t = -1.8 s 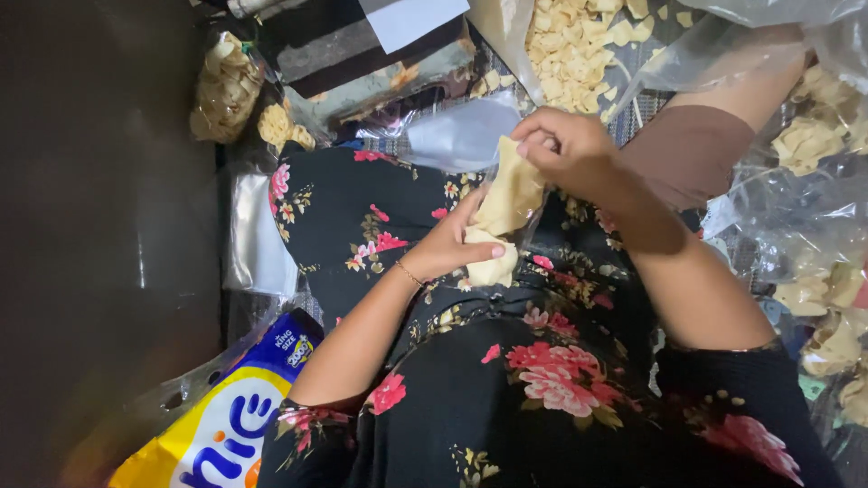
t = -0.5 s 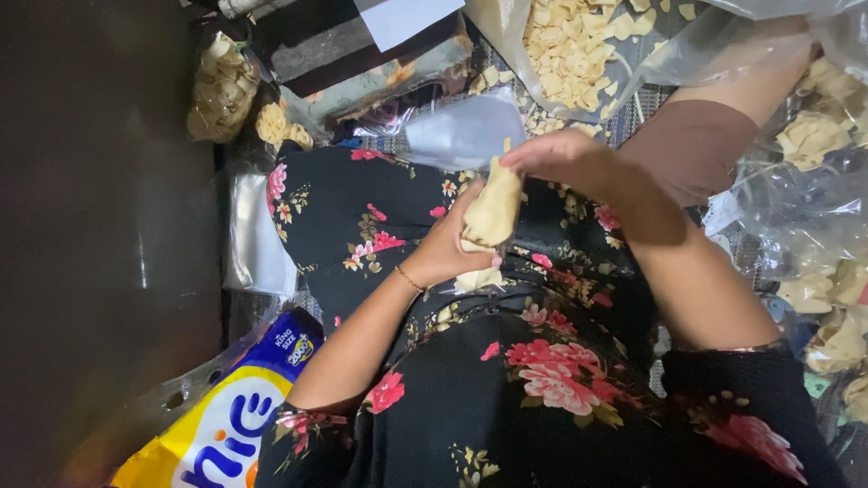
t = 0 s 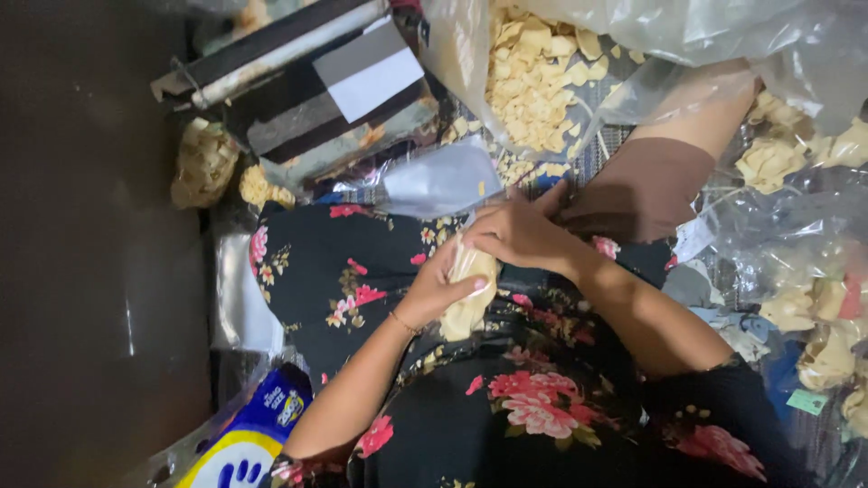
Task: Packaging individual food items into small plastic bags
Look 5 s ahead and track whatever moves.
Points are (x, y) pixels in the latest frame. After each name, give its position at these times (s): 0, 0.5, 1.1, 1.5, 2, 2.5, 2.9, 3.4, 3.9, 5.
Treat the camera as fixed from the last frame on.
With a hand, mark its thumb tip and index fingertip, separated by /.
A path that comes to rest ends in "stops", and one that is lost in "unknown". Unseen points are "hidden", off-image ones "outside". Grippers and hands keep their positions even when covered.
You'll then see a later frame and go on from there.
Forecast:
small clear plastic bag of crackers: (469, 287) (459, 275) (450, 254) (434, 241) (439, 230) (420, 229) (426, 221) (451, 187) (445, 218) (473, 265)
long pale yellow cracker: (472, 275) (458, 275) (450, 254) (434, 241) (437, 232) (420, 230) (424, 222) hidden hidden hidden
handful of yellow crackers: hidden hidden hidden hidden hidden hidden (533, 45) (498, 159) (457, 185) (483, 244)
left hand: (485, 282)/(471, 230) (467, 304)/(446, 248) (459, 283)/(438, 233) (450, 271)/(425, 213) (450, 263)/(414, 198) (434, 257)/(399, 198) (439, 251)/(401, 188) (438, 223)/(419, 169) (451, 246)/(416, 202) (479, 287)/(469, 206)
right hand: (468, 238)/(473, 245) (541, 85)/(546, 55) (501, 73)/(502, 62) (547, 57)/(546, 46) (548, 57)/(545, 44) (506, 77)/(518, 52) (522, 72)/(523, 54) (516, 166)/(481, 159) (481, 188)/(458, 181) (502, 222)/(503, 227)

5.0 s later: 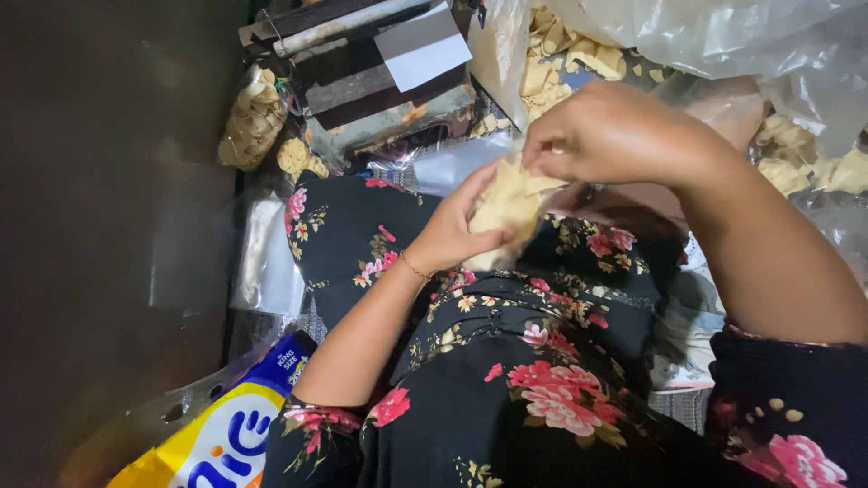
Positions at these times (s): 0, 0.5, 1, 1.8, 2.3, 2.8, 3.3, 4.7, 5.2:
small clear plastic bag of crackers: (505, 217) (511, 213) (496, 204) (497, 259) (491, 258) (491, 258) (491, 260) (474, 207) (475, 195)
handful of yellow crackers: (521, 187) (524, 200) (503, 174) (504, 230) (498, 232) (496, 233) (506, 231) hidden hidden
left hand: (509, 237)/(506, 161) (526, 243)/(515, 177) (507, 225)/(501, 155) (521, 252)/(515, 195) (501, 231)/(502, 201) (506, 254)/(503, 206) (502, 254)/(502, 208) (455, 154)/(469, 130) (459, 153)/(471, 137)
right hand: (541, 166)/(541, 172) (541, 183)/(530, 188) (544, 146)/(530, 99) (510, 210)/(509, 223) (508, 209)/(503, 216) (522, 209)/(511, 214) (536, 210)/(540, 213) (478, 152)/(474, 140) (496, 143)/(486, 147)

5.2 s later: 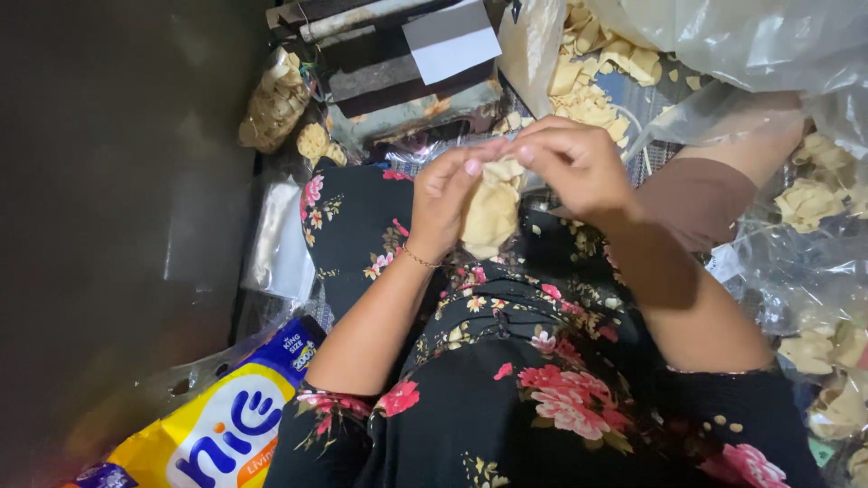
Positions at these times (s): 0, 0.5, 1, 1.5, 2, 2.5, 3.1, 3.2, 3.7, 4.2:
small clear plastic bag of crackers: (492, 203) (493, 194) (495, 199) (485, 174) (434, 99) (419, 93) (454, 174) (457, 207) (505, 229) (579, 295)
left hand: (479, 160)/(493, 144) (448, 144)/(467, 133) (451, 155)/(442, 159) (438, 161)/(438, 141) (381, 63)/(388, 71) (363, 42)/(368, 45) (401, 151)/(399, 155) (420, 185)/(420, 187) (449, 196)/(447, 196) (586, 286)/(598, 270)
right hand: (518, 153)/(508, 156) (539, 146)/(542, 155) (555, 150)/(562, 158) (530, 171)/(546, 161) (472, 39)/(473, 39) (446, 16)/(447, 18) (465, 101)/(470, 93) (466, 143)/(472, 128) (602, 230)/(586, 209) (554, 308)/(565, 239)

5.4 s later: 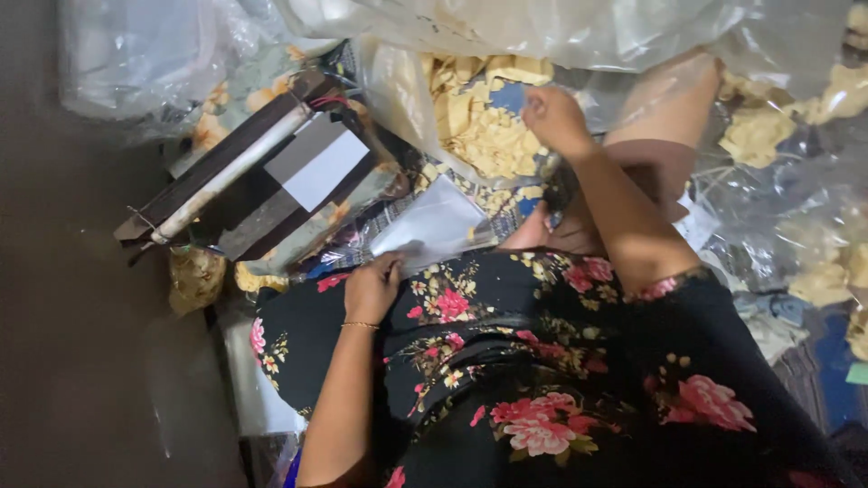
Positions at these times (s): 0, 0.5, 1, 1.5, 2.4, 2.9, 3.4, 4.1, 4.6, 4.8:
small clear plastic bag: (431, 226) (431, 226) (431, 226) (431, 226) (423, 224) (421, 232) (435, 289) (464, 310) (442, 301) (443, 296)
large folded yellow cracker: hidden hidden hidden hidden hidden (512, 98) (487, 218) (459, 308) (437, 340) (449, 324)
left hand: (397, 269)/(401, 260) (391, 259)/(396, 253) (385, 255)/(384, 250) (383, 254)/(384, 247) (385, 248)/(384, 245) (377, 263)/(368, 238) (381, 313)/(389, 286) (402, 333)/(400, 330) (392, 323)/(395, 300) (394, 328)/(399, 302)
right hand: (521, 110)/(520, 97) (411, 135)/(421, 103) (488, 121)/(468, 96) (450, 128)/(452, 119) (456, 131)/(460, 107) (510, 116)/(517, 92) (487, 249)/(472, 195) (449, 336)/(456, 266) (438, 356)/(441, 345) (449, 336)/(456, 327)

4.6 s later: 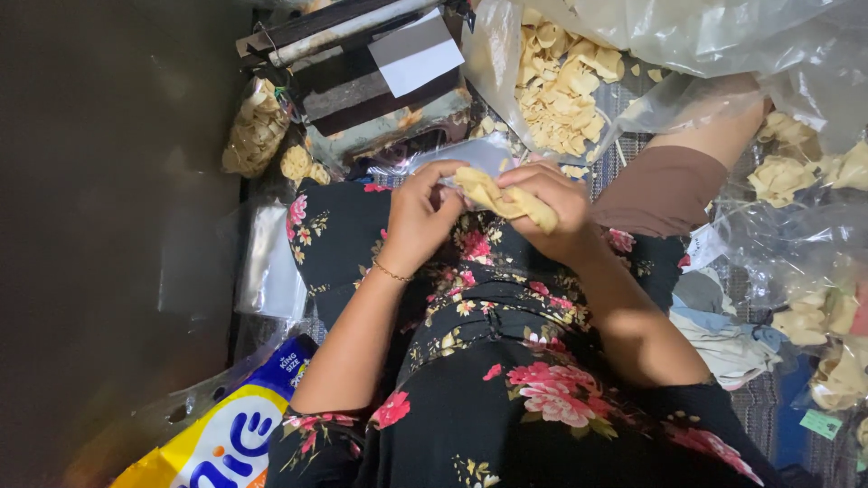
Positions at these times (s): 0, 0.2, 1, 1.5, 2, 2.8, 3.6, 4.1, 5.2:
small clear plastic bag: (488, 210) (489, 208) (488, 214) (480, 196) (478, 232) (462, 212) (461, 185) (462, 184) (492, 143)
large folded yellow cracker: (506, 198) (512, 198) (503, 200) (486, 184) (478, 240) (462, 220) (462, 193) (463, 190) (483, 145)
left hand: (455, 194)/(468, 170) (458, 195)/(474, 168) (474, 199)/(485, 175) (466, 201)/(477, 164) (473, 239)/(471, 212) (465, 236)/(467, 218) (470, 211)/(460, 186) (474, 210)/(462, 186) (488, 172)/(485, 131)
right hand: (502, 212)/(507, 204) (509, 207)/(516, 204) (517, 208)/(502, 195) (484, 214)/(494, 197) (553, 124)/(562, 92) (564, 57)/(582, 36) (569, 61)/(570, 44) (552, 66)/(555, 62) (561, 117)/(586, 70)

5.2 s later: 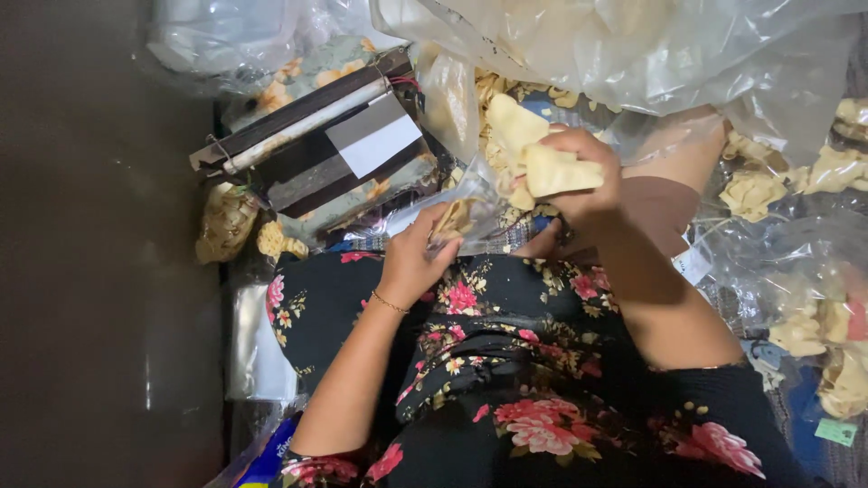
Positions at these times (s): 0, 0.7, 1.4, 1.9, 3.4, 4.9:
small clear plastic bag: (461, 213) (481, 240) (474, 249) (495, 291) (463, 320) (421, 281)
large folded yellow cracker: (452, 220) (465, 245) (456, 257) (475, 302) hidden hidden
bunch of pale folded crackers: (536, 153) (542, 253) (515, 238) (508, 280) (464, 311) (420, 274)
left hand: (461, 244)/(451, 207) (456, 260)/(459, 231) (461, 278)/(453, 245) (477, 319)/(480, 270) (451, 284)/(465, 281) (440, 309)/(431, 284)
right hand: (522, 194)/(538, 150) (558, 259)/(534, 249) (558, 225)/(538, 208) (507, 261)/(499, 243) (536, 162)/(531, 151) (512, 110)/(512, 96)

